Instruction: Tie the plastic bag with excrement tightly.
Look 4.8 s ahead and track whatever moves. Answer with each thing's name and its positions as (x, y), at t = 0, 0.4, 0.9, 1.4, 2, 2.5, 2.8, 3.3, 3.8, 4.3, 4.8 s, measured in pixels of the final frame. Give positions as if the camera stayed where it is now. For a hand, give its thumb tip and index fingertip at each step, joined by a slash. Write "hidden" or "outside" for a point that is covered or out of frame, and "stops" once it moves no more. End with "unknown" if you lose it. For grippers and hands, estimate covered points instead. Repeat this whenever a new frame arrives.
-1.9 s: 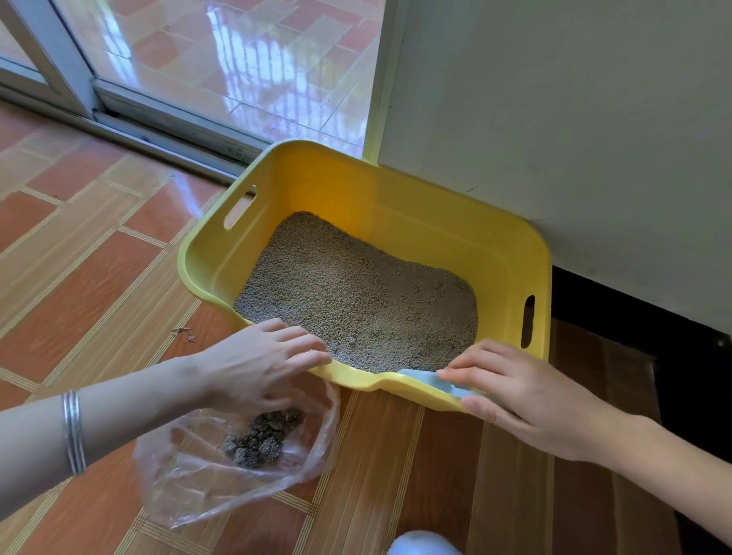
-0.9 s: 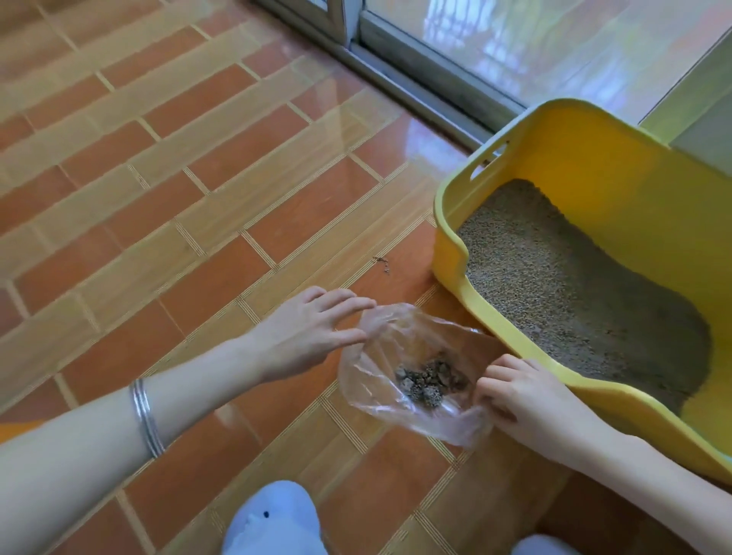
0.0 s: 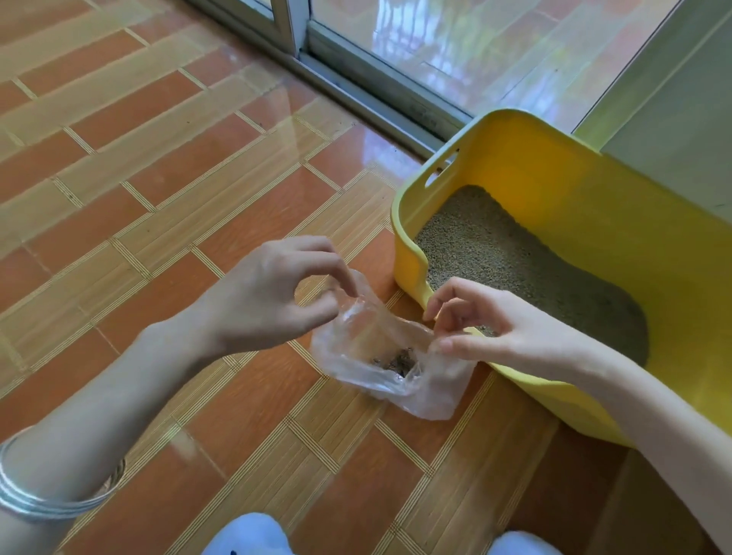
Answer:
clear plastic bag with litter clumps: (392, 357) (401, 344) (381, 303) (371, 327) (389, 314) (396, 310) (404, 308) (392, 341) (392, 353) (392, 352) (407, 350)
left hand: (340, 291)/(353, 297) (333, 243)/(346, 232) (349, 206)/(356, 232) (336, 250)/(335, 239) (309, 224)/(307, 220) (316, 240)/(308, 206) (359, 237)/(357, 219) (376, 273)/(389, 271) (406, 304)/(409, 311) (408, 300)/(405, 303) (415, 345)/(412, 338)
right hand: (434, 348)/(428, 326) (468, 315)/(479, 308) (463, 283)/(475, 292) (473, 314)/(491, 302) (491, 264)/(504, 253) (500, 270)/(520, 281) (497, 247)/(475, 258) (435, 301)/(437, 282) (414, 322)/(420, 303) (410, 314)/(419, 318) (402, 332)/(440, 320)

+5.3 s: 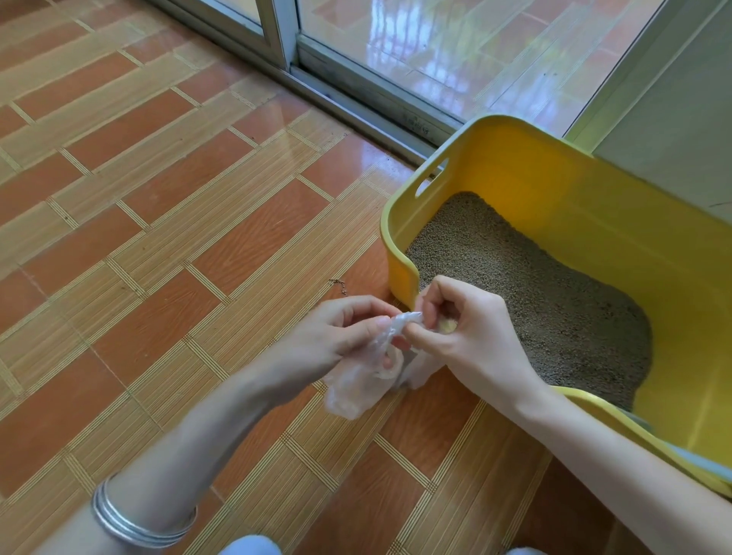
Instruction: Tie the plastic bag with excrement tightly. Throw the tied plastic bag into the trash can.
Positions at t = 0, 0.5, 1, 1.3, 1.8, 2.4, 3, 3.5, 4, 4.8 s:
clear plastic bag with litter clumps: (377, 372) (378, 369) (372, 362) (368, 366) (355, 357) (346, 346) (416, 281) hidden hidden hidden
left hand: (395, 318)/(412, 323) (382, 337)/(389, 327) (308, 312)/(300, 316) (289, 331)/(283, 335) (374, 314)/(367, 297) (377, 293)/(372, 283) (257, 178)/(267, 108) unknown
right hand: (407, 330)/(433, 327) (397, 329)/(409, 315) (434, 352)/(454, 352) (455, 366)/(470, 365) (379, 311)/(384, 290) (363, 304)/(378, 279) (401, 177)/(383, 168) unknown

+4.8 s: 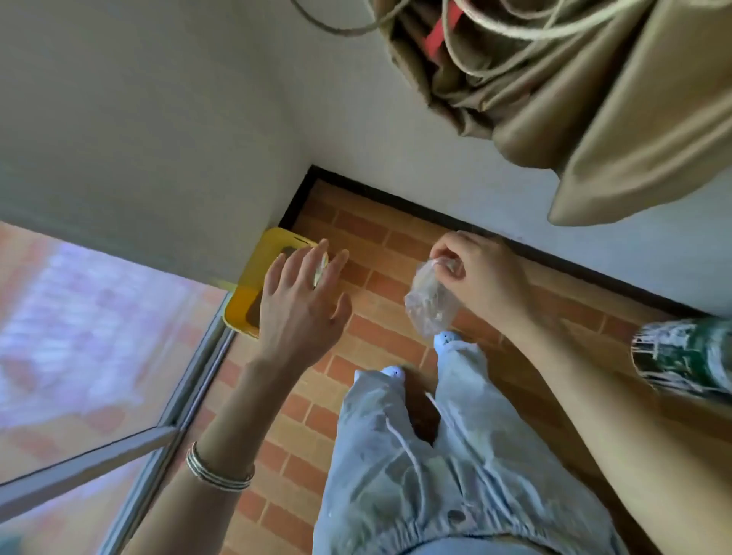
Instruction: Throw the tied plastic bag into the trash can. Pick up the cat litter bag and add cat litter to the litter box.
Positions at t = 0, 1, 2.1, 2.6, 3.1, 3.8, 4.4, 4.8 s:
clear plastic bag with litter clumps: (431, 301) (631, 401) outside outside outside outside stops
left hand: (342, 294)/(338, 255) outside outside outside outside outside outside outside
right hand: (441, 262)/(438, 259) outside outside outside outside outside outside outside

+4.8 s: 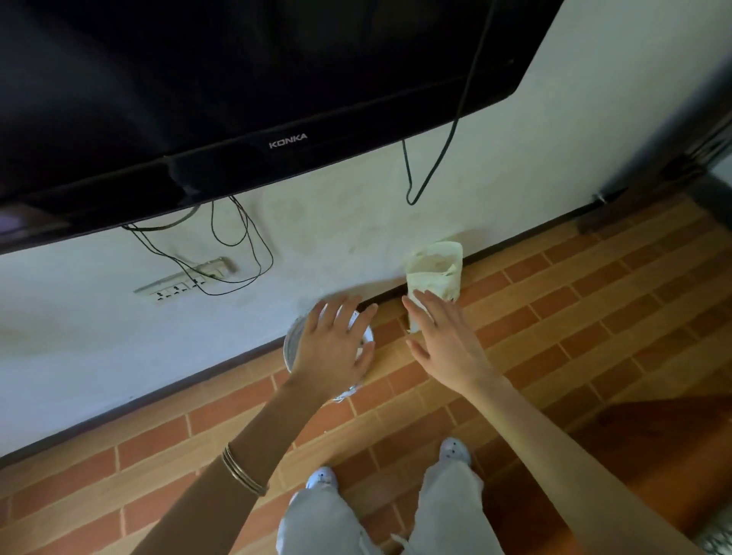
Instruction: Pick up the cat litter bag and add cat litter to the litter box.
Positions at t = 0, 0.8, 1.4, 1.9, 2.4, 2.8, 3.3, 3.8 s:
white and yellow cat litter bag: (435, 278) (435, 278) (435, 278) (432, 278) (435, 278) (453, 275) (434, 334) (363, 422)
left hand: (367, 341)/(364, 311) (484, 300)/(475, 273) (495, 273)/(479, 255) (459, 291)/(447, 279) (456, 303)/(441, 290) (491, 311)/(469, 295) (524, 393)/(489, 383) (442, 521)/(394, 517)
right hand: (406, 336)/(406, 294) (534, 277)/(528, 243) (526, 241)/(510, 226) (459, 273)/(448, 262) (461, 281)/(457, 280) (486, 275)/(480, 274) (497, 326)/(486, 324) (396, 477)/(386, 466)

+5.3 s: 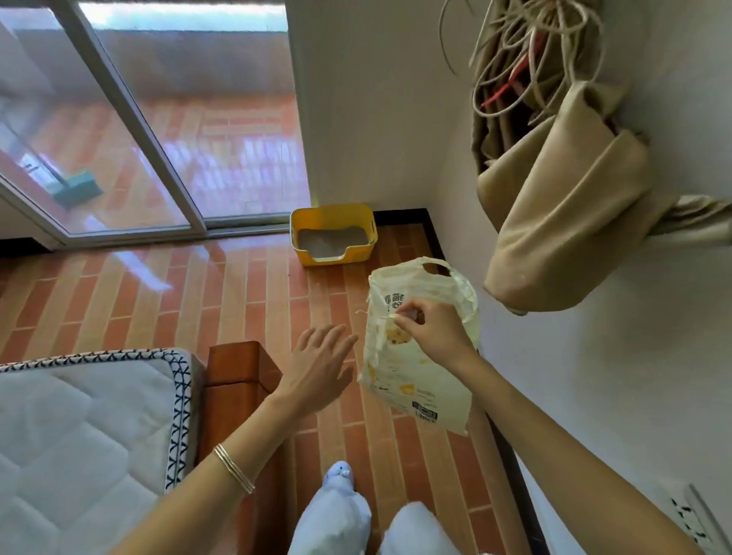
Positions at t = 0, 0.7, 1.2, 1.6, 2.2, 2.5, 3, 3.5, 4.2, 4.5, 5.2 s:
white and yellow cat litter bag: (417, 349) (353, 206) (318, 161) (314, 173) (326, 206) (333, 210) (333, 213) (330, 210) (320, 215) (323, 211) (325, 205)
left hand: (356, 363)/(356, 330) (322, 239)/(317, 219) (300, 203)/(297, 189) (304, 197)/(298, 185) (314, 219)/(310, 216) (315, 214)/(314, 218) (312, 210)/(312, 211) (322, 231)/(312, 226) (319, 233)/(318, 235) (321, 225)/(319, 224) (325, 219)/(322, 219)
right hand: (393, 314)/(395, 309) (334, 184)/(337, 186) (310, 154)/(318, 157) (306, 167)/(310, 171) (311, 198)/(311, 200) (324, 204)/(324, 200) (338, 222)/(345, 219) (327, 215)/(331, 219) (319, 215)/(323, 213) (316, 240)/(322, 235) (323, 247)/(325, 248)

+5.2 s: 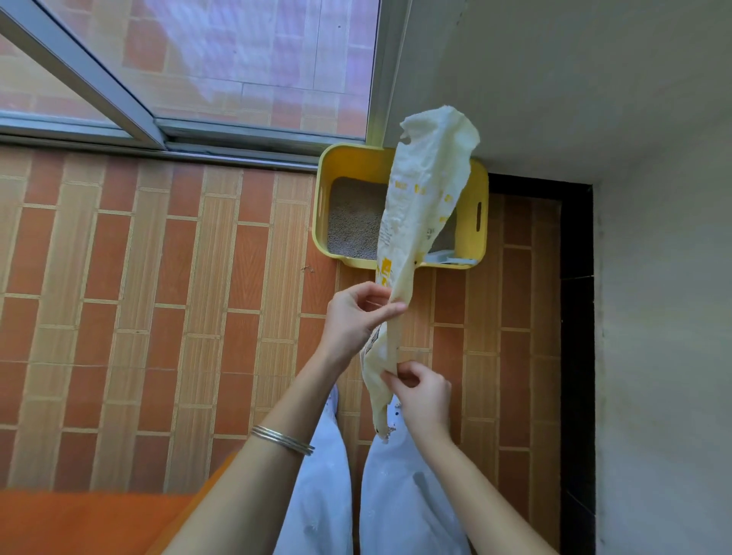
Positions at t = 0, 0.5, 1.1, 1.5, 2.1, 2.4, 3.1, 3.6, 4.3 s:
white and yellow cat litter bag: (409, 240) (382, 261) (397, 239) (404, 245) (389, 222) (380, 240) (423, 236) (421, 234) (419, 244)
left hand: (406, 310)/(396, 298) (399, 426)/(377, 355) (391, 385)/(390, 369) (380, 348)/(378, 341) (393, 307)/(394, 300) (401, 305)/(403, 298) (431, 285)/(435, 278) (432, 275)/(437, 269) (414, 311)/(419, 301)
right hand: (383, 371)/(387, 373) (381, 359)/(387, 361) (391, 319)/(398, 321) (408, 308)/(402, 295) (381, 322)/(391, 311) (385, 321)/(397, 318) (412, 300)/(421, 306) (413, 292)/(422, 296) (442, 305)/(434, 293)

